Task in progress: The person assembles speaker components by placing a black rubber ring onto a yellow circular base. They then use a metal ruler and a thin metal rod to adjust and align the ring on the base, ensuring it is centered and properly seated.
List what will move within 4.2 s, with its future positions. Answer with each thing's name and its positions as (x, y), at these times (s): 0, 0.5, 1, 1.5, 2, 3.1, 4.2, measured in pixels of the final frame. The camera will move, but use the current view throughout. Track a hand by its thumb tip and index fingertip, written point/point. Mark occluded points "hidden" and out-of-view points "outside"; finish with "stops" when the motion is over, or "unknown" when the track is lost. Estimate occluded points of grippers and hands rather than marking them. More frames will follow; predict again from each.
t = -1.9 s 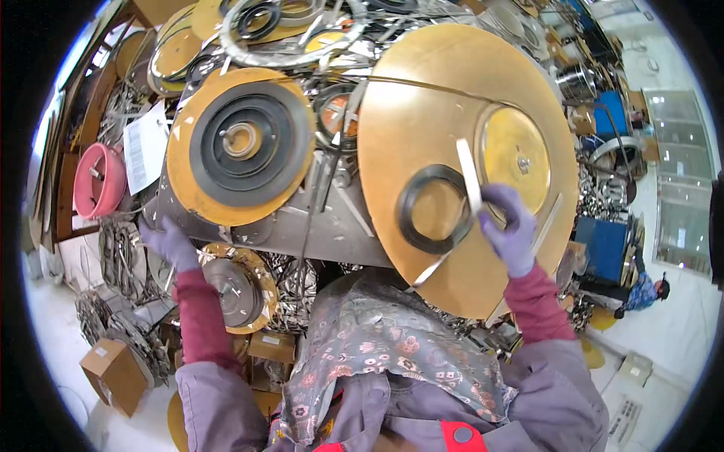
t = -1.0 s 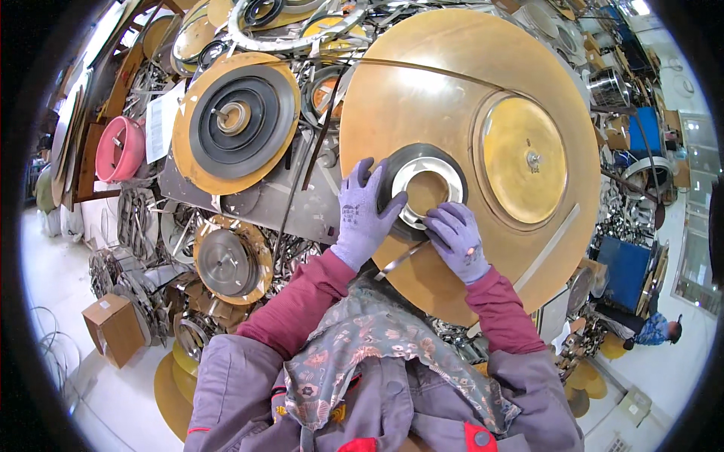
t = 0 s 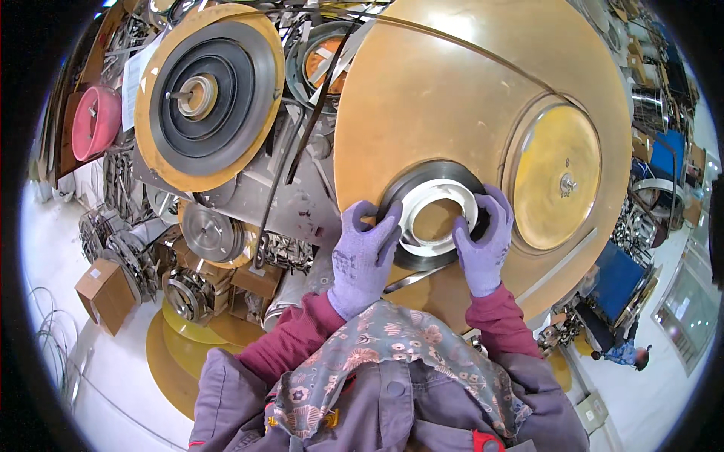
small white ring: (438, 216) (441, 215) (406, 223) (130, 74) (160, 22) outside outside
reddish-brown disc: (90, 123) (90, 123) (90, 123) (90, 123) (90, 123) (90, 123) (112, 109)
left hand: (396, 239)/(393, 209) (401, 227)/(398, 203) (382, 251)/(383, 179) (121, 97)/(118, 86) (150, 39)/(148, 34) outside (105, 104)/(92, 130)
right hand: (462, 221)/(480, 197) (464, 216)/(481, 200) (438, 210)/(462, 186) (246, 47)/(235, 20) outside outside (277, 52)/(253, 41)

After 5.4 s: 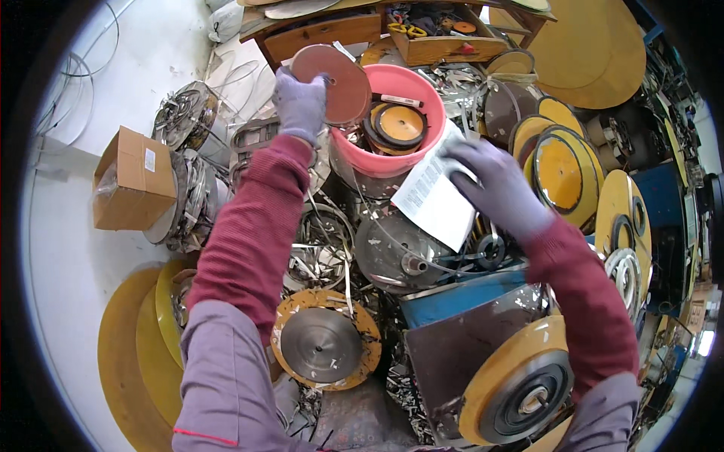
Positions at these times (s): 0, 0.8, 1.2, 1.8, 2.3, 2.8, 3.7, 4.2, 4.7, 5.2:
reddish-brown disc: (329, 85) (352, 94) (359, 91) (371, 103) (404, 137) stops
small black-rimmed yellow disc: (399, 124) (400, 129) (425, 110) (583, 434) outside outside outside outside outside outside
thin metal rod: (468, 444) (468, 444) (468, 444) (468, 444) (468, 444) (468, 444) (468, 444) outside outside outside
left hand: (328, 75)/(301, 70) (339, 89)/(322, 92) (345, 87)/(315, 93) (370, 102)/(338, 67) outside outside (405, 431)/(438, 417) outside outside outside
right hand: (456, 173)/(451, 156) (409, 151)/(410, 113) (443, 107)/(437, 93) (597, 439)/(613, 418) outside outside outside outside outside outside

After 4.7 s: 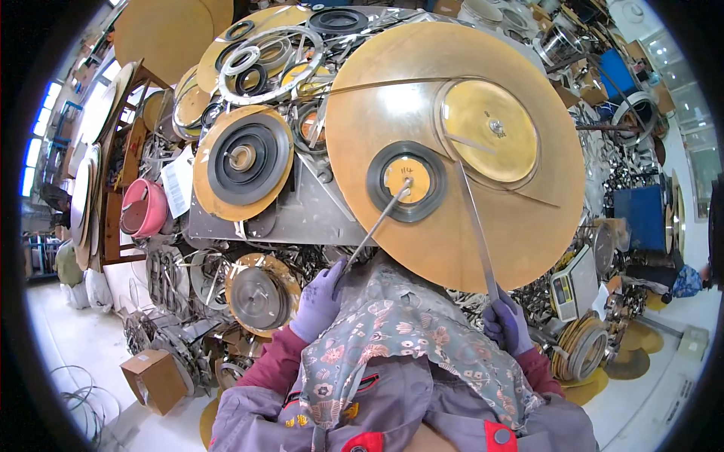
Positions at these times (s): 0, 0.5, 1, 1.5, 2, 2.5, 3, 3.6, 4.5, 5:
dark coiled strip ring: (406, 182) (399, 168) (387, 133) (403, 137) (394, 136) (403, 144) (407, 152) stops
small black-rimmed yellow disc: (406, 180) (399, 167) (389, 132) (403, 137) (394, 136) (403, 144) (407, 152) (410, 157) stops
flat metal ruler: (477, 232) (461, 180) (524, 129) (536, 140) (484, 104) (480, 106) stops
thin metal rod: (374, 228) (379, 200) (368, 164) (377, 167) (371, 168) (378, 177) (382, 182) stops
left hand: (340, 286)/(342, 257) (353, 271)/(352, 240) (342, 217)/(337, 215) (344, 216)/(342, 213) (342, 222)/(338, 218) (344, 229)/(343, 226) (347, 234)/(344, 230) (347, 238)/(345, 235) (339, 233)/(337, 229) (343, 237)/(337, 235)
right hand: (495, 302)/(490, 284) (481, 247)/(477, 232) (530, 201)/(541, 182) (536, 195)/(542, 184) (495, 152)/(500, 143) (493, 154)/(499, 144) stops

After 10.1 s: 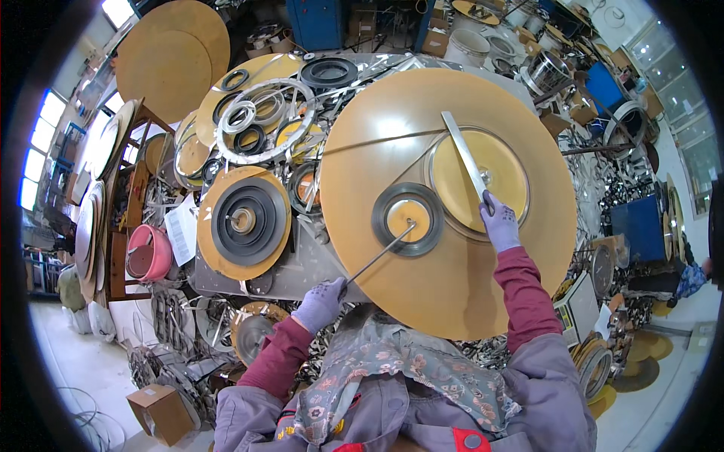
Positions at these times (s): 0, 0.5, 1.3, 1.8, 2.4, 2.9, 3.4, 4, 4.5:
left hand: (342, 294)/(340, 289) (339, 291)/(337, 288) (354, 305)/(351, 301) stops

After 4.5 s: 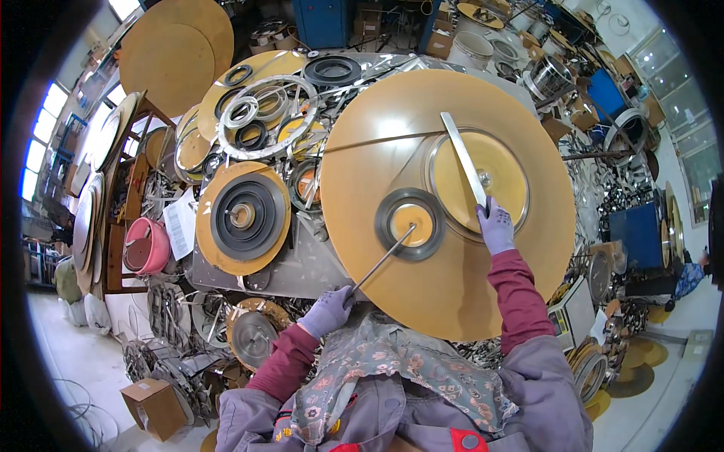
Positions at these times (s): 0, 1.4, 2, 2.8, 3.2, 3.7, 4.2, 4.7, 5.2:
dark coiled strip ring: (409, 224) (406, 221) (411, 225) (399, 209) (403, 215) (405, 219) (404, 215) (409, 223) (408, 222)
small black-rimmed yellow disc: (411, 225) (407, 222) (412, 226) (400, 210) (405, 215) (405, 219) (404, 217) (409, 223) (409, 224)
thin metal rod: (382, 260) (380, 256) (382, 260) (374, 245) (377, 249) (378, 254) (377, 250) (382, 257) (381, 257)

